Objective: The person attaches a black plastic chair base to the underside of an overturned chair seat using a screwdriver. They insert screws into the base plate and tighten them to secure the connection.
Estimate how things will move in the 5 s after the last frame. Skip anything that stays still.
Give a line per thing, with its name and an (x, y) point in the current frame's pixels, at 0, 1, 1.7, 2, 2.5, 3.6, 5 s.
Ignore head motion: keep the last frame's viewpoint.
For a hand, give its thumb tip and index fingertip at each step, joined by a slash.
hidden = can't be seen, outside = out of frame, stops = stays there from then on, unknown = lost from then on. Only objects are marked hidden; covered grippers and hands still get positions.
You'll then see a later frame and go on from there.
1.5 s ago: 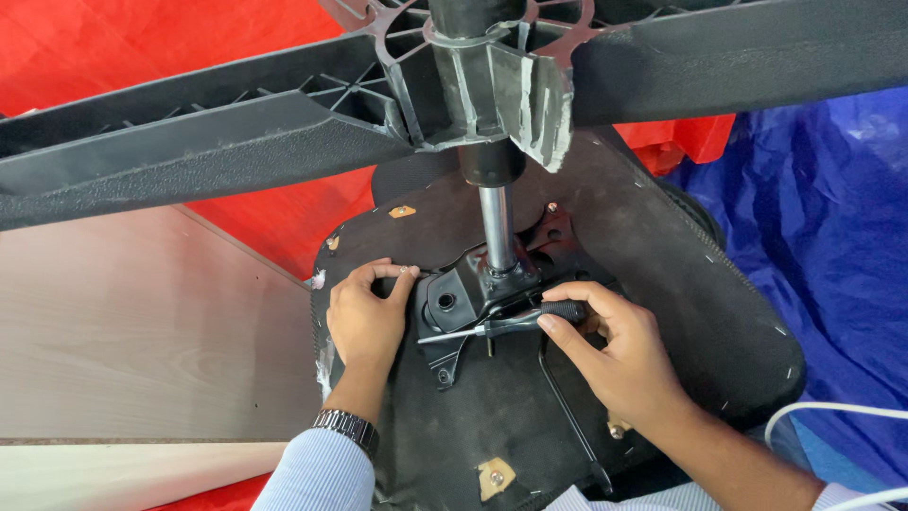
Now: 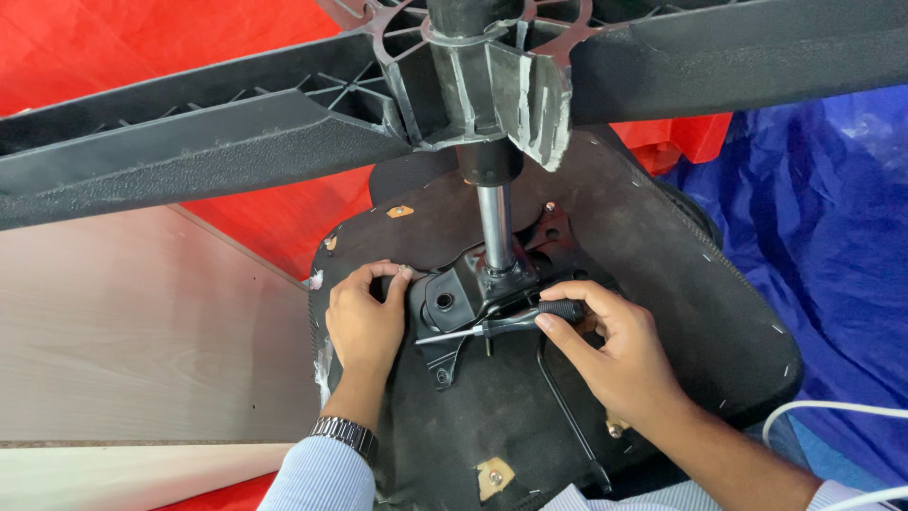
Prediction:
left hand: (406, 273)/(398, 274) (418, 275)/(394, 265) (416, 272)/(390, 273) (406, 272)/(404, 264) (418, 270)/(393, 275) (418, 268)/(394, 273) (411, 267)/(401, 255)

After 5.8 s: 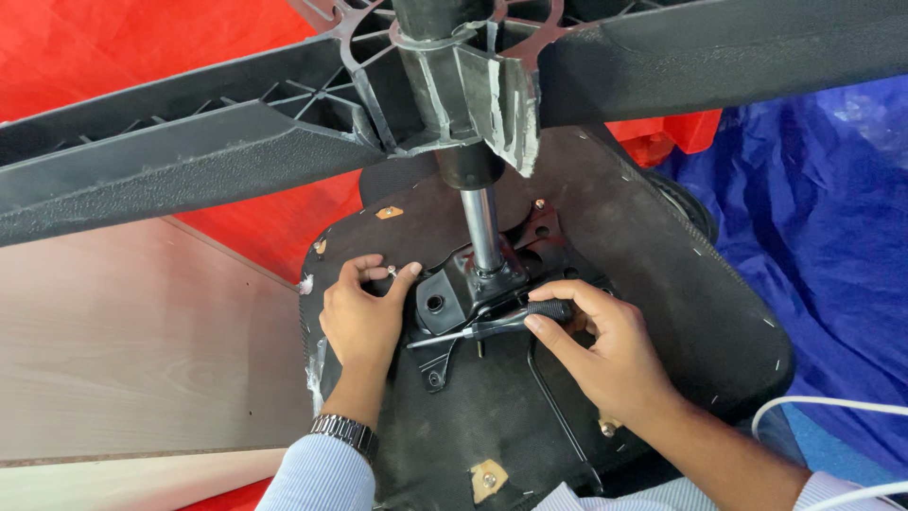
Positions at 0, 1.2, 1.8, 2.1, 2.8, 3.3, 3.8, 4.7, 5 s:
black-handled screwdriver: (502, 322) (503, 323) (504, 322) (503, 322) (502, 323) (544, 302) (613, 238) (597, 235) (609, 227)
silver screw: (392, 270) (392, 270) (392, 269) (392, 269) hidden hidden (489, 338) stops
left hand: (413, 269)/(381, 264) (410, 270)/(384, 254) (403, 263)/(393, 278) (412, 265)/(383, 279) (382, 260)/(375, 270) (394, 276)/(397, 269) (496, 348)/(483, 333) (499, 293)/(448, 249) (523, 278)/(475, 230)
right hand: (533, 324)/(533, 298) (533, 324)/(532, 298) (533, 323)/(533, 297) (533, 323)/(533, 297) (532, 323)/(533, 298) (611, 266)/(594, 260) (690, 238)/(667, 244) (676, 225)/(662, 232) (693, 211)/(677, 221)

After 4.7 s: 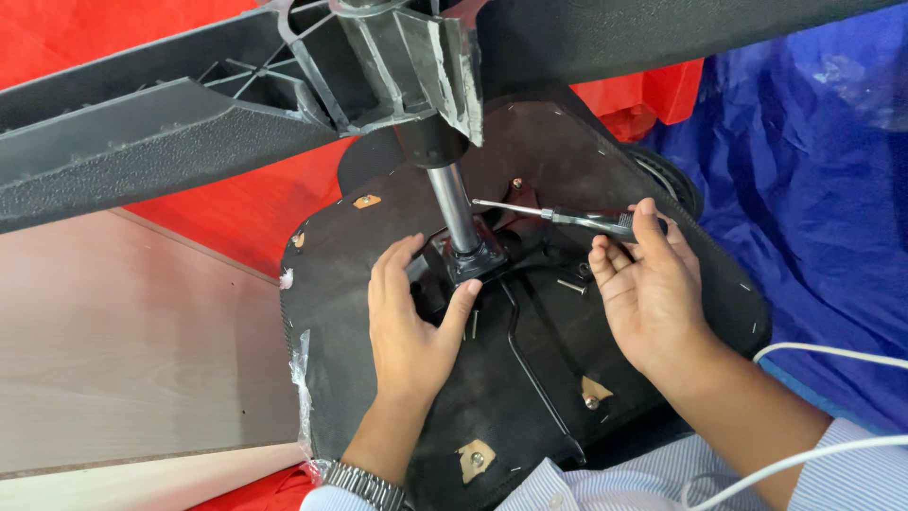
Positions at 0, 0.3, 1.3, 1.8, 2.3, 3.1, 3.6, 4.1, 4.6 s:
black-handled screwdriver: (573, 219) (583, 209) (548, 155) (545, 155) (536, 162) (513, 157) (536, 143) (552, 149) (527, 149)
left hand: (474, 284)/(420, 242) (500, 267)/(449, 221) (495, 267)/(444, 223) stops
right hand: (650, 204)/(638, 211) (666, 188)/(651, 200) (536, 157)/(548, 122) (530, 160)/(542, 125) (515, 175)/(529, 135) (497, 159)/(516, 123) (536, 135)/(535, 105) (556, 134)/(563, 109) (529, 130)/(535, 113)

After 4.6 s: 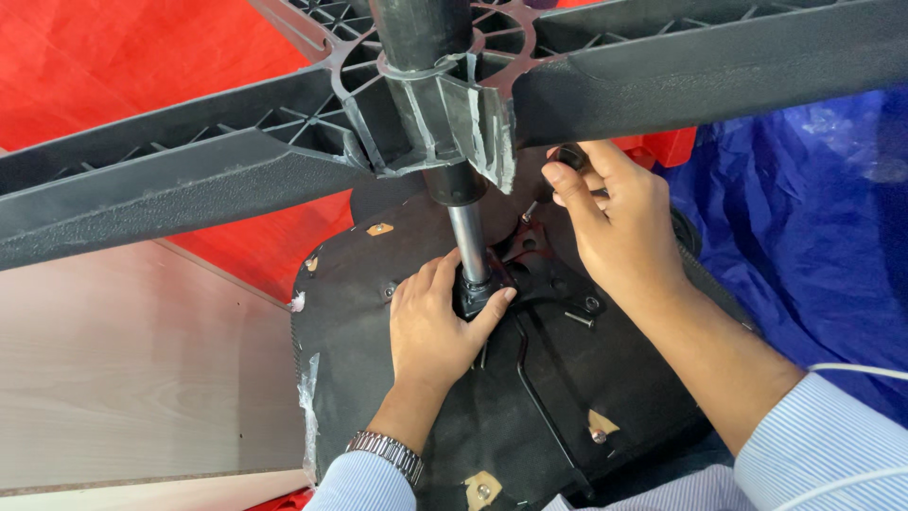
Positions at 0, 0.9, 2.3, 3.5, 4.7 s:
right hand: (551, 168)/(556, 152) (537, 166)/(550, 138) (535, 178)/(534, 139) (556, 166)/(554, 128) (547, 171)/(556, 132)

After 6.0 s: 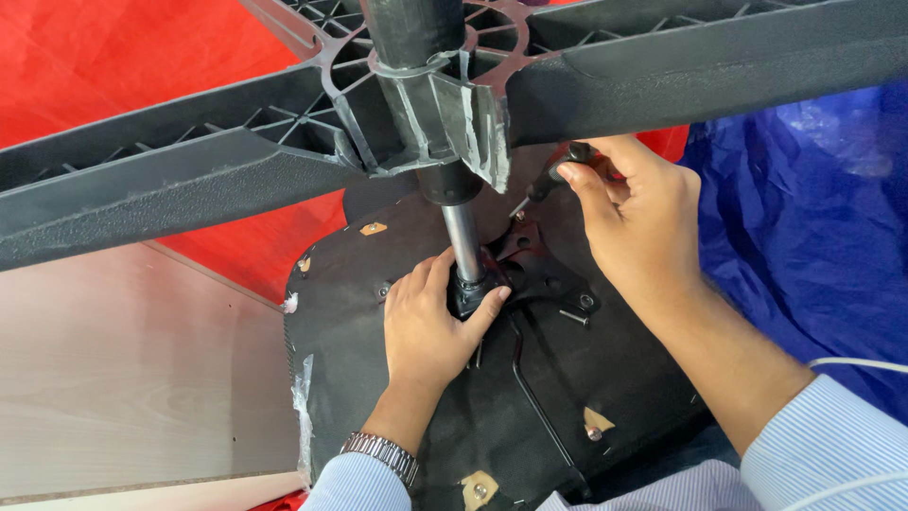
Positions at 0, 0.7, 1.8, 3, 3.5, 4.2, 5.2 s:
black-handled screwdriver: (543, 185) (545, 184) (530, 186) (533, 185) (529, 187) (533, 198) (562, 190)
right hand: (564, 165)/(570, 139) (561, 166)/(566, 139) (537, 168)/(533, 138) (552, 163)/(541, 127) (543, 168)/(534, 128) (546, 191)/(532, 154) (597, 192)/(597, 164)

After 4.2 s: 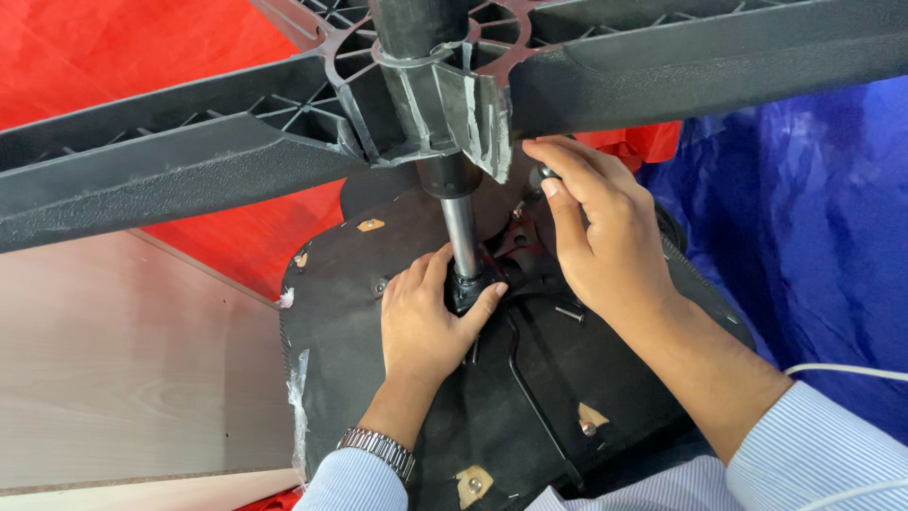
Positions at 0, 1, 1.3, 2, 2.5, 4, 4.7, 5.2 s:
black-handled screwdriver: (535, 190) (564, 183) (599, 222) (592, 228) (583, 195) (518, 185) (506, 179) (501, 187)
silver screw: (515, 214) (513, 214) (513, 214) (513, 214) (513, 214) (498, 214) stops
left hand: (501, 289)/(452, 246) (504, 290)/(452, 244) (499, 321)/(446, 233) stops
right hand: (548, 184)/(535, 146) (598, 187)/(599, 158) (664, 226)/(671, 215) (666, 236)/(668, 236) (609, 200)/(626, 169) (525, 166)/(535, 123) (520, 150)/(515, 135) (511, 171)/(507, 145)

